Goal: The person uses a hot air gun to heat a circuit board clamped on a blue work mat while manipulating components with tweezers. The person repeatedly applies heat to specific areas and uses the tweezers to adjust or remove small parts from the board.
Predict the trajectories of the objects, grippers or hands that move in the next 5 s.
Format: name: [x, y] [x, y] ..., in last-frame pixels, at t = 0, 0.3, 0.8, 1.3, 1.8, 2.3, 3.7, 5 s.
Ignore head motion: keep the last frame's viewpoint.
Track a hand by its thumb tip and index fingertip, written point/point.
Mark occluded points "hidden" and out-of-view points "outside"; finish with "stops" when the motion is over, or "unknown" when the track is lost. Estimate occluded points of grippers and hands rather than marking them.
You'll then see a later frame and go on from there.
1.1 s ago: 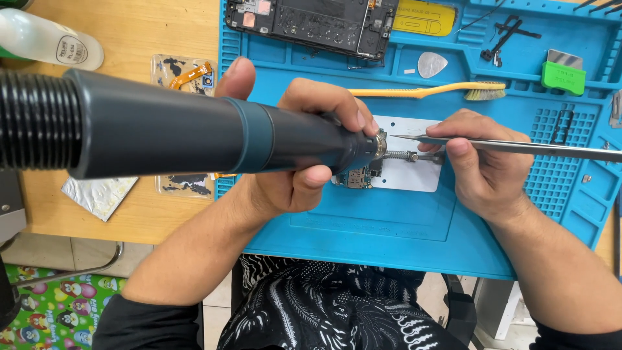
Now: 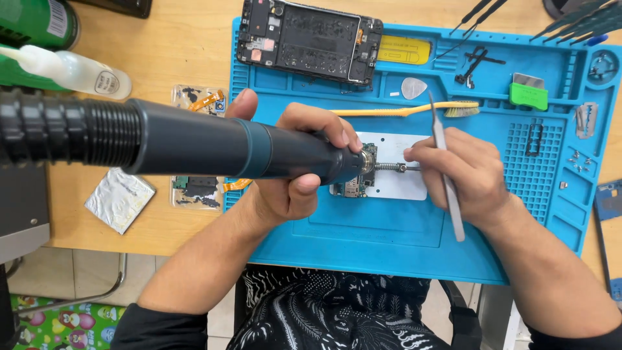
dark gray hot air gun: [248, 149] [260, 159] [272, 179] [237, 130] [333, 81] [270, 75] [271, 100] [276, 114]
metal tweezers: [446, 170] [424, 177] [426, 175] [426, 166] [484, 156] [496, 150] [480, 164] [481, 164]
left hand: [309, 180]/[258, 98] [309, 192]/[261, 106] [320, 205]/[266, 121] [302, 182]/[208, 81] [353, 100]/[323, 49] [326, 129]/[269, 73] [335, 152]/[364, 118] [343, 160]/[363, 122]
right hand: [425, 150]/[410, 155] [385, 173]/[407, 166] [389, 167]/[404, 160] [390, 165]/[410, 159] [471, 144]/[446, 101] [441, 126]/[442, 113] [431, 157]/[419, 147] [429, 157]/[418, 147]

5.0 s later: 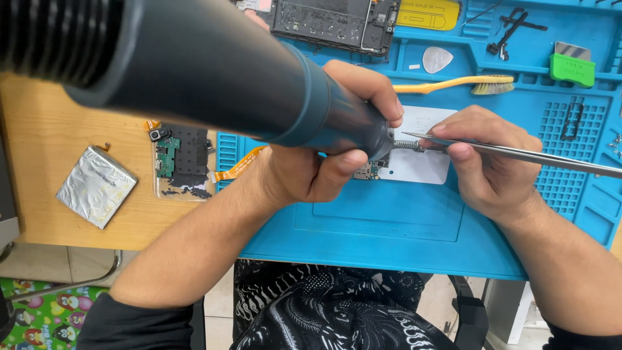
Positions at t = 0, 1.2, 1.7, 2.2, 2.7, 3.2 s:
dark gray hot air gun: [277, 92] [254, 71] [263, 80] [276, 86] stops
metal tweezers: [518, 154] [516, 154] [511, 161] [510, 161] [510, 163] [508, 166]
left hand: [363, 152]/[385, 103] [346, 138]/[367, 92] [351, 150]/[295, 29] [359, 152]/[313, 36] [359, 149]/[352, 56] [360, 150]/[378, 94]
right hand: [455, 144]/[440, 132] [454, 144]/[438, 134] [440, 152]/[427, 146] [434, 151]/[422, 146] stops

